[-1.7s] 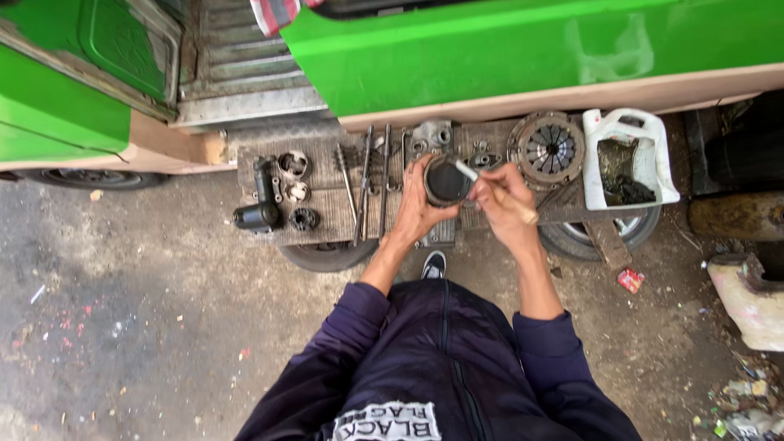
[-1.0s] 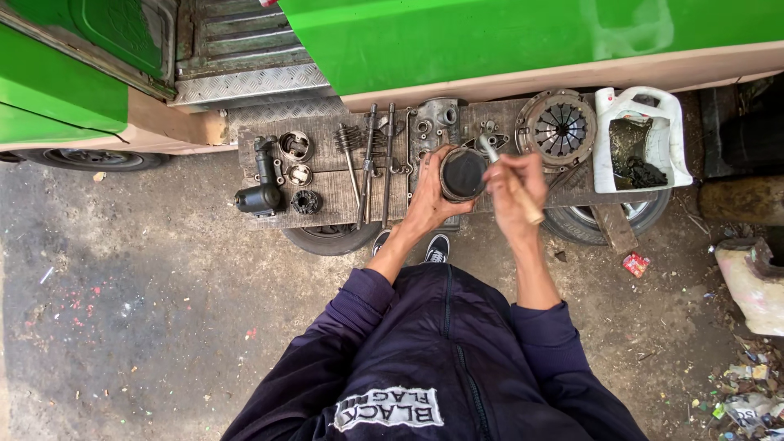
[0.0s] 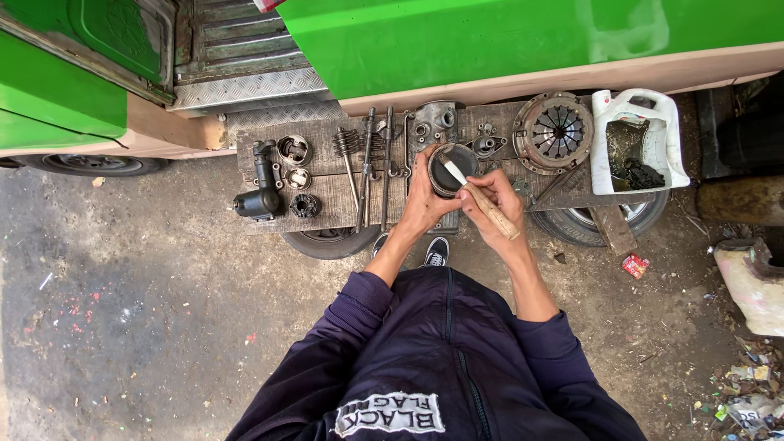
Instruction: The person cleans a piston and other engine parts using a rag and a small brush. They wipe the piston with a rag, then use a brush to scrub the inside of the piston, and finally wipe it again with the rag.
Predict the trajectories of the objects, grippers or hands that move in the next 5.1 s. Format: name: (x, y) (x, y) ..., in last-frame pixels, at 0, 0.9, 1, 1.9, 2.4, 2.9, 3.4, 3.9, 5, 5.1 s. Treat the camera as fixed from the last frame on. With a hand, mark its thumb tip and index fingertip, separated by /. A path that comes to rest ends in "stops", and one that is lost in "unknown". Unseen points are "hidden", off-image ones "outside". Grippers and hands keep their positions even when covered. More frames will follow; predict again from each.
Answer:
small wooden-handled brush: (478, 197) (487, 189) (478, 194) (475, 198) (482, 195) (486, 181) (478, 170) (473, 175) (515, 171) (501, 172)
left hand: (470, 198)/(437, 146) (467, 197)/(433, 145) (468, 197)/(433, 145) (466, 198)/(430, 144) (465, 198)/(432, 143) (461, 192)/(428, 142) (455, 195)/(425, 148) (454, 198)/(428, 154) (459, 202)/(432, 154) (460, 204)/(436, 154)
right hand: (463, 192)/(471, 185) (470, 181)/(477, 177) (462, 190)/(468, 186) (457, 196)/(467, 191) (461, 188)/(472, 185) (468, 176)/(475, 174) (464, 176)/(471, 173) (458, 181)/(466, 176) (497, 158)/(501, 168) (489, 159)/(492, 170)

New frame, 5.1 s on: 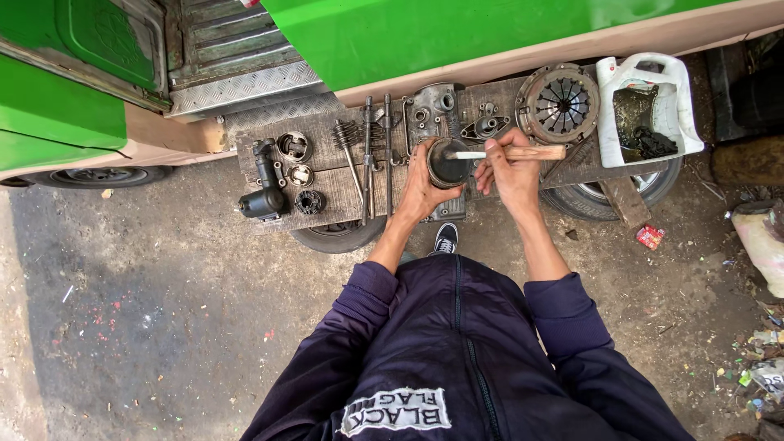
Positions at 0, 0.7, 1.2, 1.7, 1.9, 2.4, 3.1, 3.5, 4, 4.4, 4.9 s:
round metal piston with dark crown: (448, 163) (450, 163) (447, 161) (440, 158) (443, 162) (438, 166) (434, 166) (435, 167) (440, 172) (438, 167) (425, 163)
small wooden-handled brush: (502, 153) (499, 153) (500, 158) (504, 157) (503, 156) (476, 173) (493, 153) (496, 152) (480, 161) (484, 139) (487, 156)
left hand: (462, 189)/(435, 137) (461, 192)/(436, 137) (460, 188)/(435, 137) (456, 181)/(421, 135) (456, 186)/(423, 139) (449, 193)/(422, 141) (446, 193)/(418, 144) (450, 190)/(419, 146) (452, 198)/(427, 149) (451, 197)/(423, 148) (439, 187)/(408, 142)
right hand: (489, 140)/(493, 151) (478, 140)/(479, 148) (478, 152)/(485, 146) (486, 148)/(491, 152) (481, 145)/(486, 152) (454, 164)/(464, 169) (470, 143)/(478, 154) (472, 142)/(483, 153) (454, 155)/(466, 166) (459, 140)/(466, 153) (466, 150)/(472, 158)

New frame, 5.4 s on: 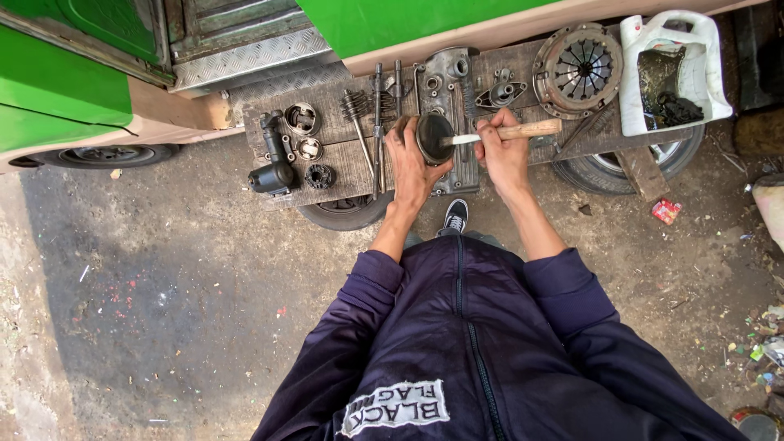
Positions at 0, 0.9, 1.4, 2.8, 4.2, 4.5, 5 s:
round metal piston with dark crown: (435, 138) (446, 146) stops
small wooden-handled brush: (503, 132) (501, 141) (493, 132) (483, 109) (476, 128) (482, 122) (479, 139)
left hand: (449, 167)/(418, 119) (457, 172)/(429, 121) stops
right hand: (485, 130)/(493, 135) (476, 133)/(489, 145) (469, 131)/(481, 143) (463, 112)/(471, 117) (453, 118)/(467, 133) (460, 120)/(471, 129) (455, 127)/(471, 135)

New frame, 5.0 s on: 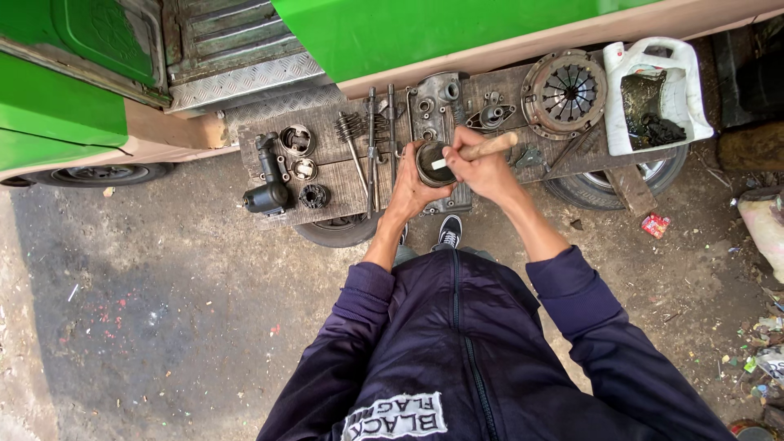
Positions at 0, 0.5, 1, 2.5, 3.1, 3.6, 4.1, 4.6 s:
small wooden-handled brush: (473, 152) (474, 151) (480, 142) (484, 157) (498, 136) (515, 134) (524, 148) (505, 171)
right hand: (448, 140)/(464, 148) (453, 143)/(466, 152) (459, 142)/(469, 152) (462, 147)/(474, 157) (472, 138)/(481, 152) (495, 132)/(504, 138) (507, 139)/(509, 143) (495, 164)/(499, 152)

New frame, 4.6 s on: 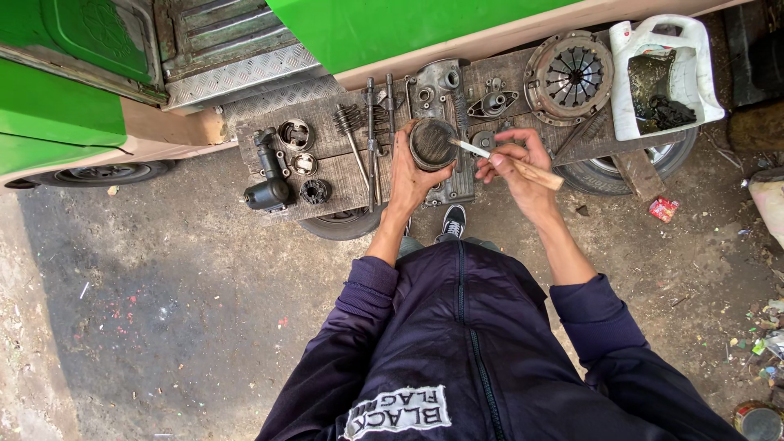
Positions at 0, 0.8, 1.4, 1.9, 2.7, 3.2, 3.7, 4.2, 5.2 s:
small wooden-handled brush: (506, 162) (493, 177) (505, 163) (497, 172) (490, 173) (500, 158) (503, 150) (502, 143) (498, 136)
right hand: (495, 154)/(499, 142) (478, 168)/(484, 178) (487, 159)/(494, 168) (482, 167)/(486, 173) (477, 163)/(480, 168) (486, 150)/(488, 156) (484, 152)/(489, 158) (477, 147)/(483, 153) (480, 141)/(484, 147)

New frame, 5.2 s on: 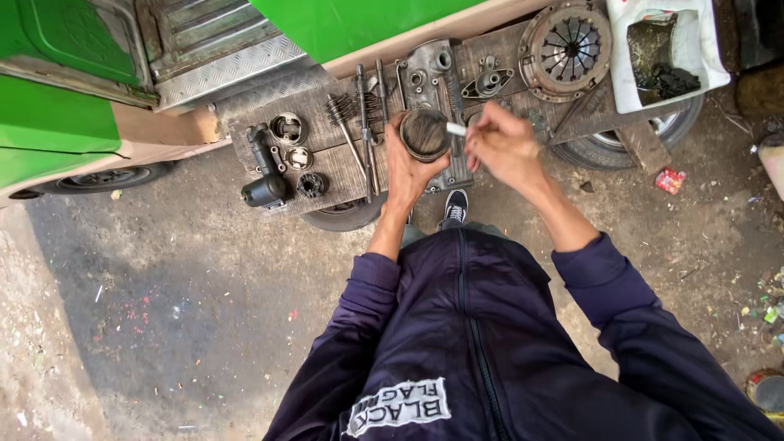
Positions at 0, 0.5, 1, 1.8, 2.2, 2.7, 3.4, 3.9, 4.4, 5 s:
round metal piston with dark crown: (425, 135) (427, 138) (428, 143) (428, 157) (431, 139) (433, 148) (432, 158) (432, 161) (430, 158) (429, 146)
small wooden-handled brush: (488, 138) (485, 149) (481, 158) (470, 180) (478, 152) (472, 167) (470, 177) (482, 182) (491, 171) (501, 144)
right hand: (470, 144)/(474, 150) (468, 152)/(471, 157) (461, 165)/(470, 164) (450, 162)/(460, 165) (462, 155)/(466, 159) (452, 162)/(462, 163) (452, 171)/(460, 167) (465, 167)/(472, 171) (474, 162)/(480, 166) (479, 143)/(485, 149)

